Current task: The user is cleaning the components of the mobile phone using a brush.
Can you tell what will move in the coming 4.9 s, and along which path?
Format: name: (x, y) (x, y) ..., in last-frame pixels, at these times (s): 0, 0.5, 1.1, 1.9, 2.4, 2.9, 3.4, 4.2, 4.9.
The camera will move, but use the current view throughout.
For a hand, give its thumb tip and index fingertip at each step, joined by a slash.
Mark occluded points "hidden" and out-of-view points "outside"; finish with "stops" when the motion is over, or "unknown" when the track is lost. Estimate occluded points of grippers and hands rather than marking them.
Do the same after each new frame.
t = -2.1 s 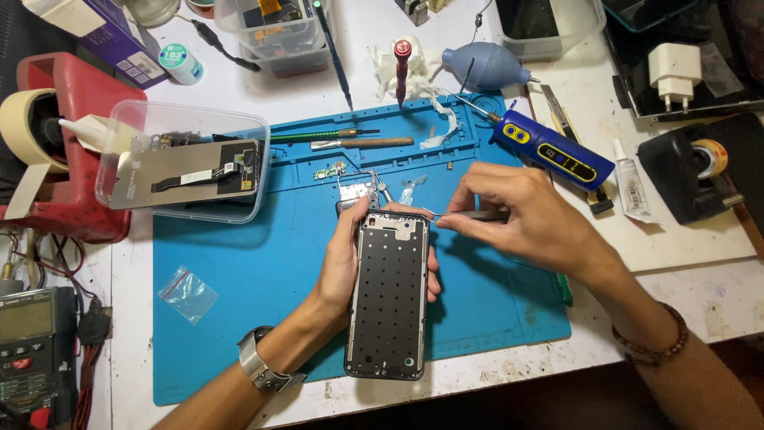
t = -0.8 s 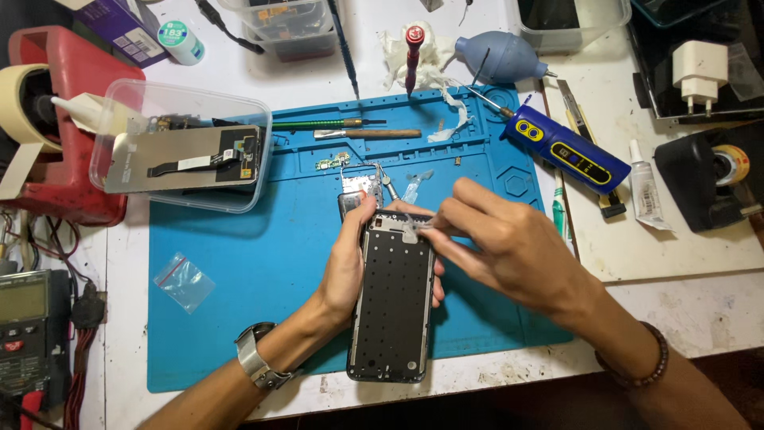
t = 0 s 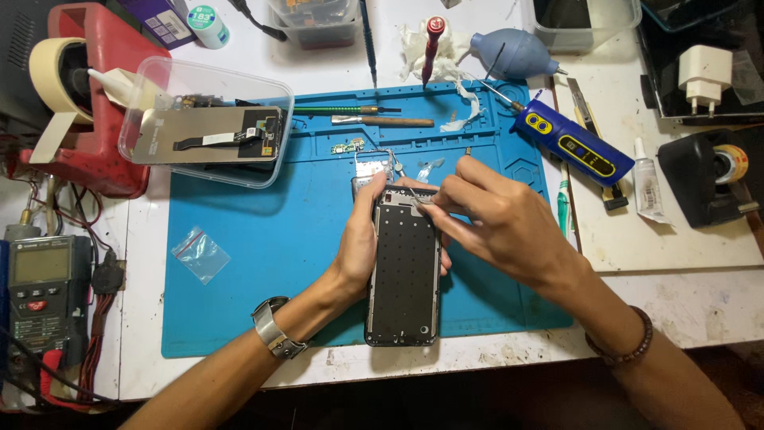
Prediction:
black phone frame: (405, 268) (405, 268) (395, 272) (404, 286) stops
curved metal tweezers: (446, 210) (448, 208) (483, 157) (465, 192) (467, 195) (471, 196) (464, 194) (474, 194) (467, 193)
left hand: (385, 178)/(434, 205) (383, 178)/(442, 216) (375, 180)/(448, 216) (395, 197)/(446, 226) (397, 199)/(438, 230) (397, 201)/(438, 231) (400, 205)/(444, 231) (393, 201)/(439, 229) (394, 202)/(438, 229)
right hand: (431, 215)/(458, 217) (431, 214)/(459, 216) (482, 155)/(475, 170) (415, 211)/(439, 216) (427, 217)/(429, 215) (434, 218)/(429, 217) (418, 220)/(434, 223) (440, 217)/(430, 210) (431, 217)/(432, 217)

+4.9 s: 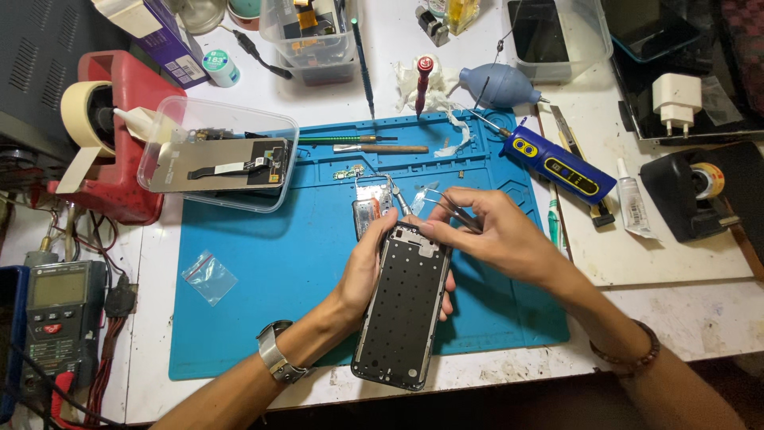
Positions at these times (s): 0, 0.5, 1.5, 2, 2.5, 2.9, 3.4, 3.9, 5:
curved metal tweezers: (460, 213) (480, 206) (444, 228) (491, 192) (472, 227) (466, 226) (468, 228) (453, 228) (441, 239)
left hand: (393, 223)/(435, 248) (393, 220)/(438, 246) (393, 226)/(437, 251) (391, 220)/(440, 247) (380, 214)/(439, 246) (378, 214)/(441, 247) (375, 215)/(437, 247) (376, 210)/(439, 251) (379, 203)/(428, 249)
right hand: (427, 236)/(428, 236) (441, 201)/(439, 219) (432, 234)/(434, 234) (471, 181)/(479, 216) (438, 230)/(443, 227) (438, 237)/(439, 230) (441, 239)/(446, 233) (428, 235)/(434, 233) (427, 248)/(447, 244)

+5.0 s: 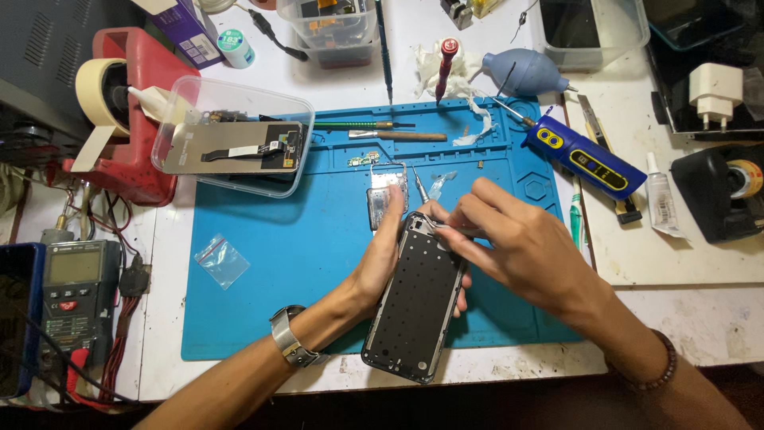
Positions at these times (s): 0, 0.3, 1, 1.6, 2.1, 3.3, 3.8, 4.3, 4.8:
black phone frame: (415, 299) (416, 299) (414, 307) (412, 315) (412, 318) (408, 318) (405, 322) (405, 312) (403, 310)
curved metal tweezers: (461, 231) (463, 230) (472, 220) (483, 199) (443, 241) (442, 238) (446, 237) (499, 208) (521, 192)
left hand: (397, 191)/(447, 241) (398, 192)/(450, 243) (403, 195)/(485, 213) (401, 195)/(478, 267) (412, 196)/(469, 305) (419, 194)/(460, 273) (422, 200)/(452, 273) (409, 192)/(480, 265) (397, 184)/(480, 258)
right hand: (446, 239)/(467, 235) (441, 240)/(467, 234) (443, 240)/(452, 231) (458, 223)/(459, 205) (460, 233)/(442, 235) (432, 235)/(447, 232) (448, 243)/(444, 234) (487, 212)/(480, 222) (485, 204)/(471, 185)

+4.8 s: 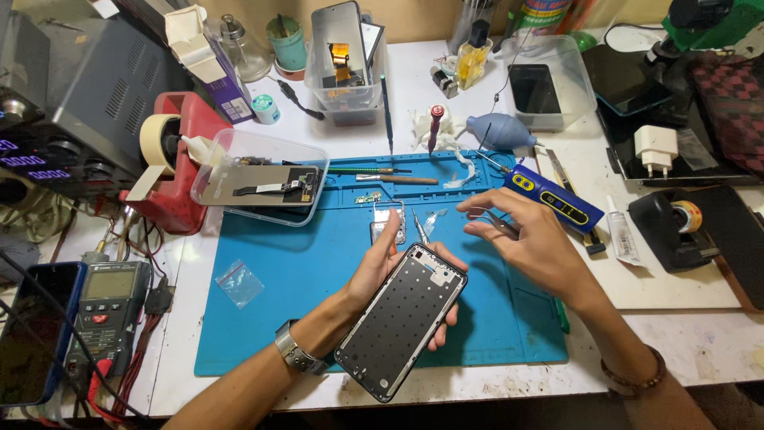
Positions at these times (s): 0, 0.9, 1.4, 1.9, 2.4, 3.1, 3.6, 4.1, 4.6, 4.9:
black phone frame: (402, 322) (425, 198) (372, 223) (371, 228) stops
curved metal tweezers: (499, 223) (521, 199) (469, 242) (467, 239) (481, 208) (482, 212) (486, 219) (486, 221) (492, 215) (492, 218)
left hand: (398, 216)/(467, 277) (319, 186)/(407, 189) (392, 222)/(402, 200) (386, 227)/(397, 208) (389, 228)/(400, 209) (391, 229)/(400, 210) (395, 232)/(403, 211) (394, 233)/(405, 212) (378, 218)/(403, 207) (379, 219)/(404, 208)
right hand: (470, 233)/(459, 218) (484, 193)/(489, 212) (441, 247)/(440, 246) (446, 242)/(446, 242) (468, 220)/(465, 209) (473, 226)/(468, 215) (481, 232)/(467, 217) (472, 230)/(467, 216) (476, 224)/(486, 219) (474, 228)/(482, 221)

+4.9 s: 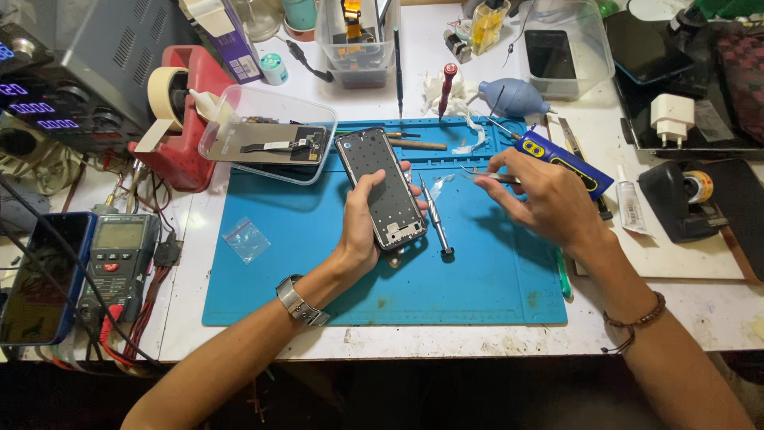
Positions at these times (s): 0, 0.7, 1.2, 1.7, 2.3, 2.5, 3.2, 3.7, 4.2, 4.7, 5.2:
black phone frame: (381, 189) (380, 195) (379, 194) (378, 193) (369, 188) (373, 190) (371, 187) (372, 187) (371, 186) stops
curved metal tweezers: (499, 178) (494, 172) (508, 183) (482, 214) (462, 235) (464, 229) (466, 228) (464, 228) (462, 225) stops
left hand: (384, 176)/(410, 168) (384, 185)/(411, 175) (386, 187)/(410, 176) (389, 191)/(406, 174) (379, 186)/(394, 167) (383, 187)/(397, 167) (382, 183)/(396, 165) (383, 183)/(397, 166) stops
right hand: (480, 188)/(489, 181) (474, 181)/(490, 176) (486, 189)/(500, 186) (455, 217)/(459, 215) (443, 239)/(440, 238) (446, 239)/(445, 236) (446, 234)/(448, 234) (445, 237)/(445, 236) (445, 237)/(445, 236) (446, 237)/(444, 236) (447, 230)/(444, 229)

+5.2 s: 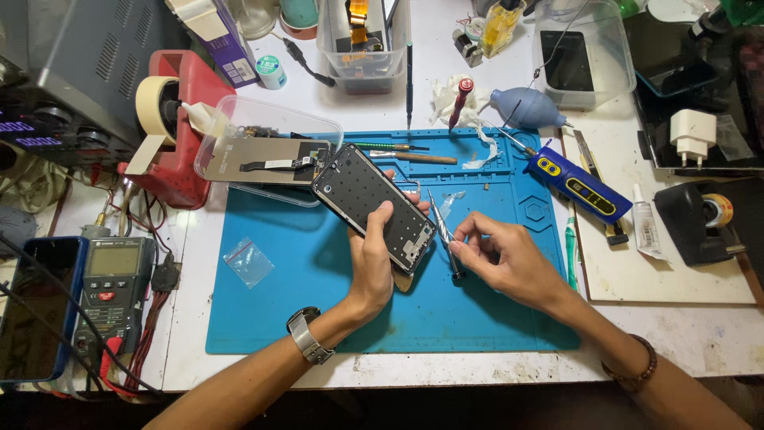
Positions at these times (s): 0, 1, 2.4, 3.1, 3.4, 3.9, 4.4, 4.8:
black phone frame: (375, 209) (380, 217) (392, 220) (387, 219) (389, 219) (390, 218) (389, 215) (388, 207)
curved metal tweezers: (477, 245) (460, 246) (464, 241) (456, 249) (457, 247) (459, 252) (493, 214) (483, 224)
left hand: (388, 208)/(407, 195) (390, 210)/(409, 197) (404, 208)/(418, 215) (402, 209)/(413, 213) (402, 208)/(405, 215) (403, 210)/(418, 207) (401, 213)/(416, 196) (397, 204)/(414, 182)
right hand: (458, 254)/(455, 252) (443, 250)/(447, 254) (444, 245)/(451, 250) (432, 253)/(443, 259) (434, 251)/(447, 257) (438, 255)/(450, 258) (479, 212)/(484, 214) (454, 243)/(441, 230)

